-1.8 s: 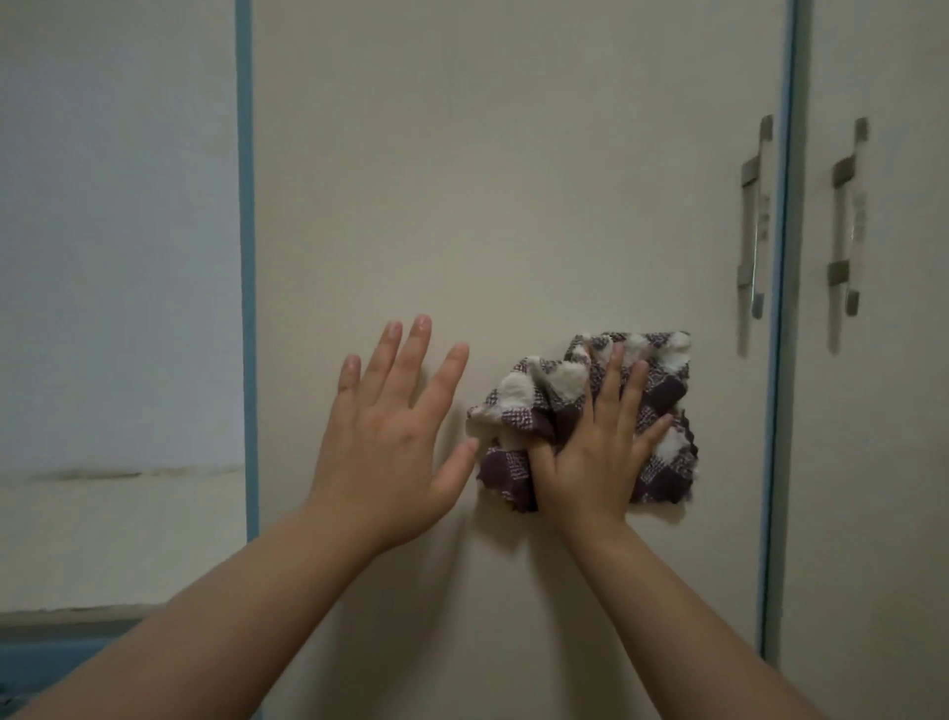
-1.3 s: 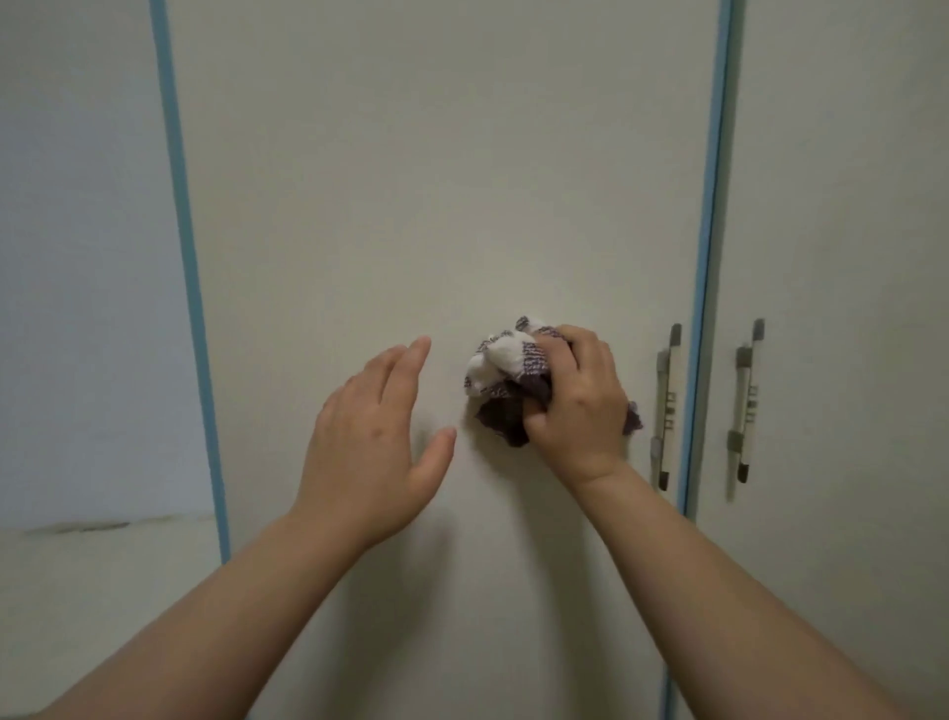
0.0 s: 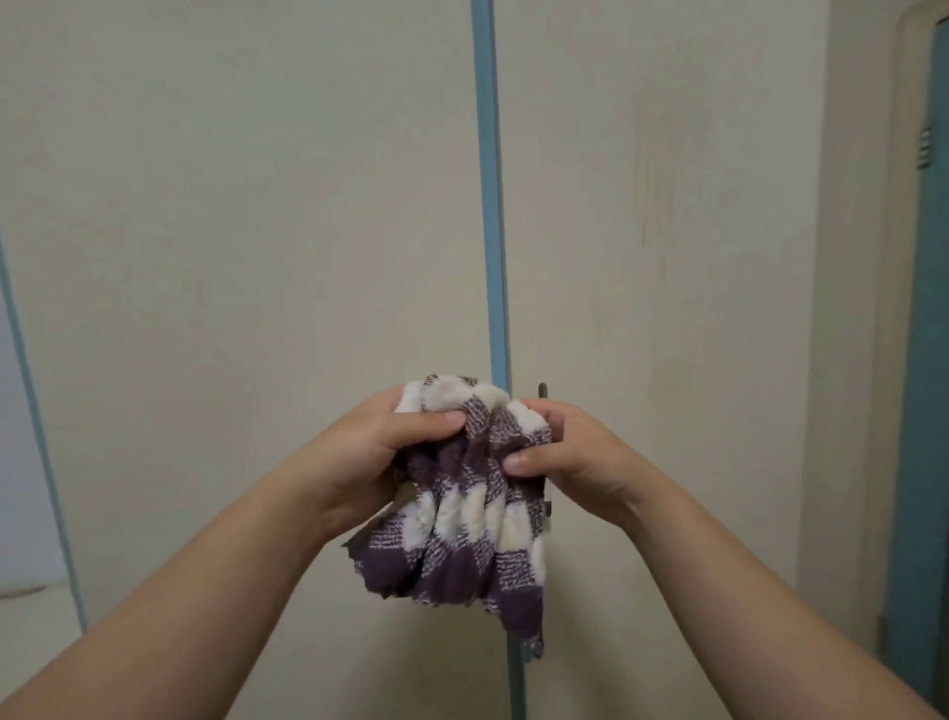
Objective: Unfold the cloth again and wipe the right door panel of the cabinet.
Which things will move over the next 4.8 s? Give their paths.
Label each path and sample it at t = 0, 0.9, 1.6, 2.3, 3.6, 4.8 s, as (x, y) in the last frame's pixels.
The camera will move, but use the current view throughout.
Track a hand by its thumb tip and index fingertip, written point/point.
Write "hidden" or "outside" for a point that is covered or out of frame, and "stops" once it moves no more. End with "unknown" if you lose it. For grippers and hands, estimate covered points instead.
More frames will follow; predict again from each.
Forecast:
purple and white checkered cloth: (461, 497) (670, 355) (634, 331) (619, 314) outside outside
left hand: (466, 433)/(491, 414) (572, 329)/(577, 321) (540, 311)/(557, 311) (620, 310)/(570, 267) outside outside
right hand: (503, 481)/(478, 440) (731, 305)/(729, 283) (713, 298)/(688, 288) (615, 329)/(617, 280) outside outside

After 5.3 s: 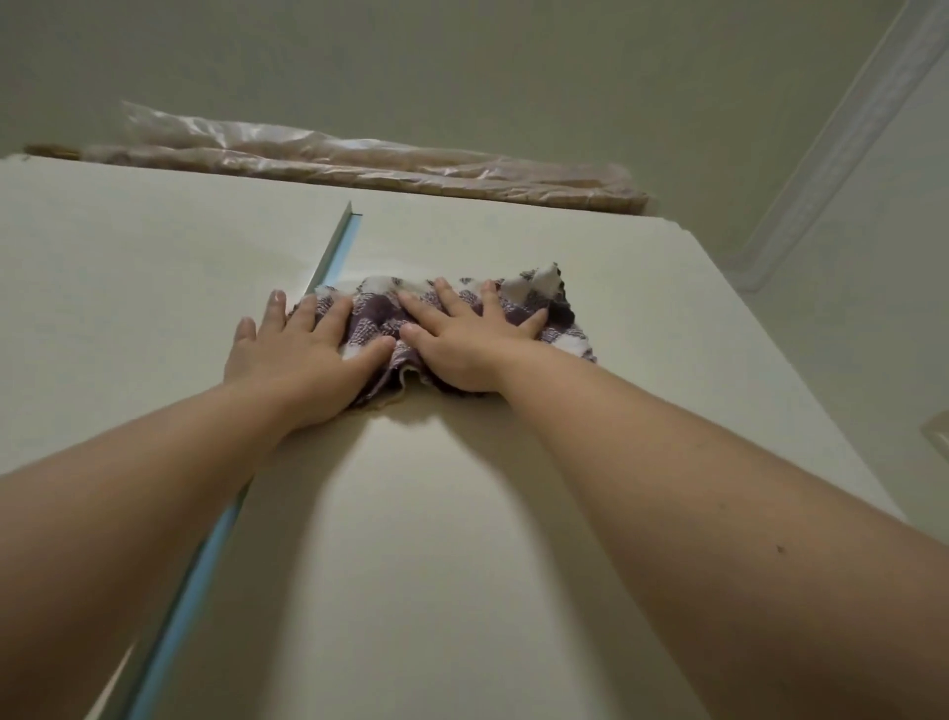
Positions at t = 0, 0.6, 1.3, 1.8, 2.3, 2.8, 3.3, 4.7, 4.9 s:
purple and white checkered cloth: (430, 330) (548, 348) (719, 512) (742, 610) (490, 639) outside outside outside hidden
left hand: (390, 336)/(348, 284) (548, 320)/(474, 291) (737, 506)/(633, 406) (746, 609)/(629, 475) (477, 656)/(386, 495) outside outside/(360, 681) unknown
right hand: (404, 319)/(402, 287) (552, 354)/(578, 296) (744, 524)/(758, 430) (777, 638)/(777, 497) (486, 662)/(558, 501) outside outside/(590, 661) outside unknown

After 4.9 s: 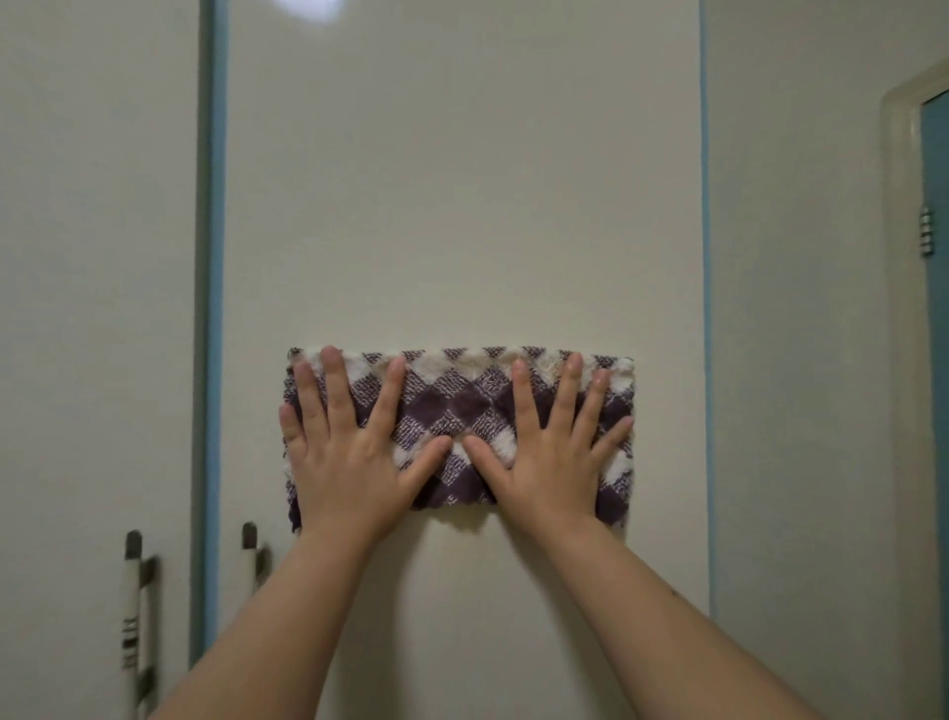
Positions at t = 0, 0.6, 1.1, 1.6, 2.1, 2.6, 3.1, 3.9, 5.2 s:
purple and white checkered cloth: (458, 426) (390, 448) (426, 502) (559, 488) (571, 560) (556, 608) (433, 634) (537, 652) outside
left hand: (445, 428)/(388, 351) (380, 431)/(321, 368) (416, 490)/(351, 425) (549, 481)/(492, 409) (556, 561)/(504, 483) (537, 609)/(491, 529) (418, 639)/(363, 552) (525, 638)/(492, 574) outside/(273, 689)
right hand: (470, 421)/(525, 357) (401, 453)/(434, 384) (444, 512)/(475, 435) (578, 498)/(621, 420) (587, 573)/(632, 497) (572, 617)/(619, 538) (453, 638)/(501, 556) (549, 655)/(567, 589) outside/(379, 682)

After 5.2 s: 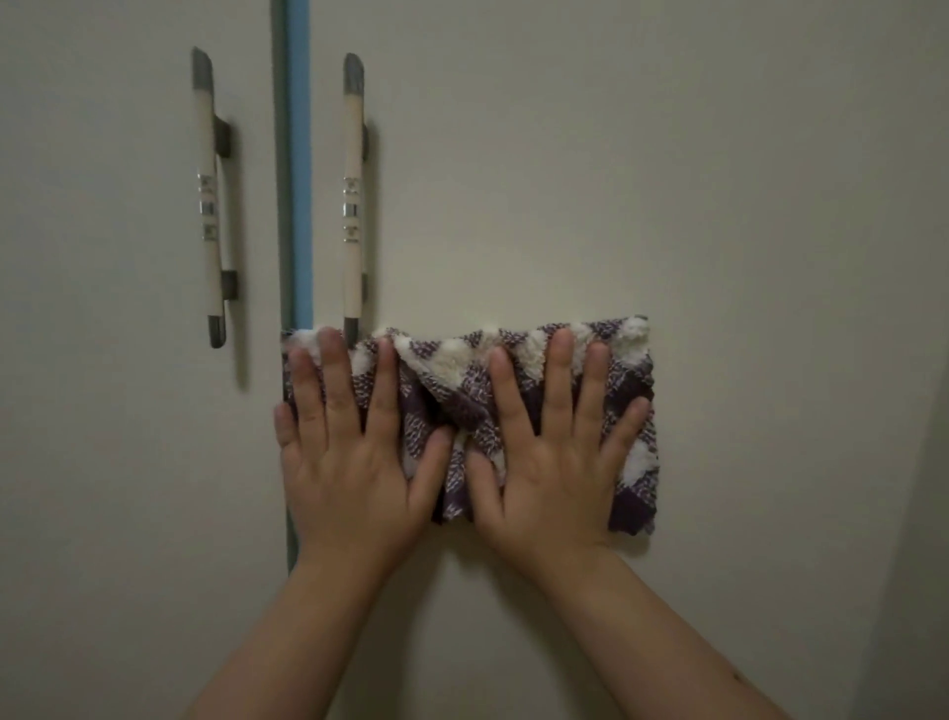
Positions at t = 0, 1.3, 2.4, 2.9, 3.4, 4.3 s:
purple and white checkered cloth: (467, 423) (540, 525) (513, 576) (369, 694) (435, 691) outside
left hand: (440, 418)/(377, 334) (452, 642)/(376, 538) outside/(295, 638) outside/(356, 655) outside/(382, 640) outside/(387, 627)
right hand: (474, 440)/(507, 336) (467, 546)/(503, 461) (436, 599)/(492, 499) outside/(314, 648) outside/(360, 661) outside/(757, 699)

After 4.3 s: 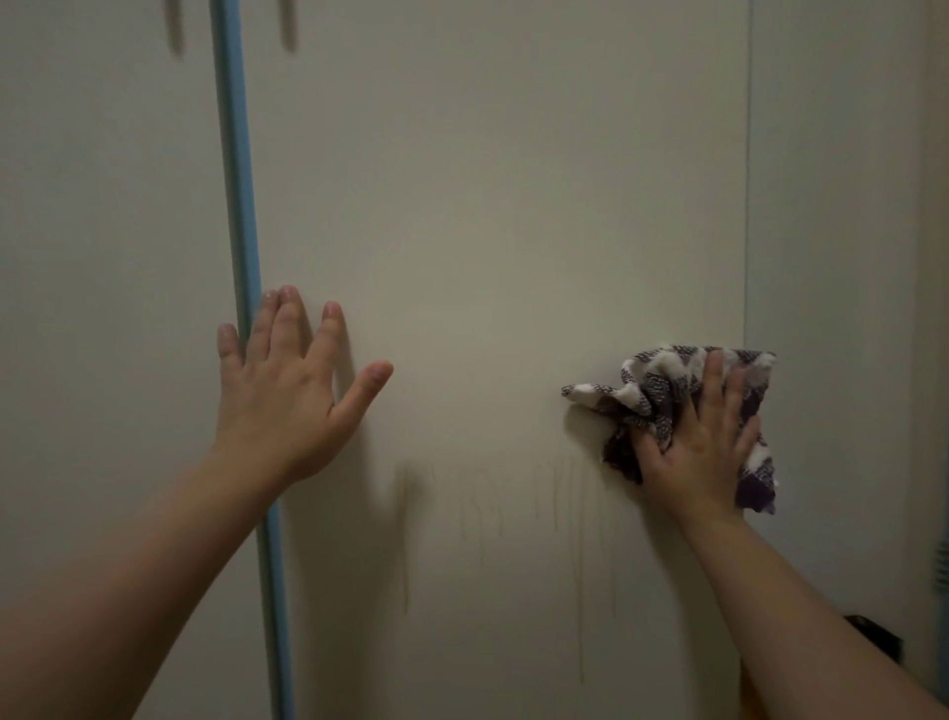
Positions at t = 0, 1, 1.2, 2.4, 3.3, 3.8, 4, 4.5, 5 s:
purple and white checkered cloth: (690, 419) (351, 506) (389, 509) (684, 615) (381, 644) (481, 675) (579, 665) outside outside
left hand: (382, 362)/(331, 295) (398, 520)/(370, 437) (403, 513)/(372, 425) (424, 548)/(392, 472) (386, 623)/(366, 536) (419, 713)/(391, 623) outside/(402, 622) outside/(406, 625) outside/(406, 627)
right hand: (633, 422)/(671, 356) (296, 556)/(284, 467) (330, 574)/(314, 488) (617, 629)/(654, 550) (288, 717)/(294, 621) outside/(422, 657) (534, 707)/(522, 630) outside/(662, 672) outside

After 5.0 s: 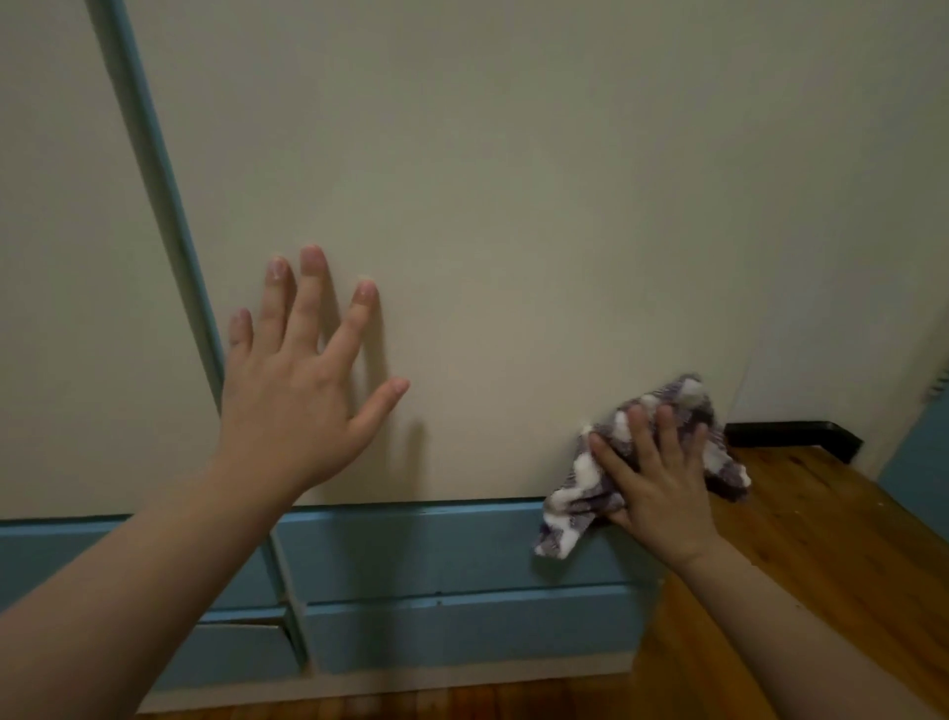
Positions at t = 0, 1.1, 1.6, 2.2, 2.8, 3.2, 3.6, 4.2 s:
purple and white checkered cloth: (645, 457) (304, 479) (295, 224) (690, 170) (577, 155) (258, 77) outside outside
left hand: (400, 375)/(357, 288) (177, 445)/(178, 355) (230, 361)/(213, 263) (385, 282)/(344, 176) (348, 208)/(296, 103) (271, 159)/(231, 44) (269, 115)/(244, 32) (406, 31)/outside
right hand: (583, 487)/(591, 421) (302, 486)/(254, 456) (232, 285)/(194, 194) (595, 202)/(688, 67) (472, 180)/(565, 50) (170, 106)/outside (236, 22)/outside outside

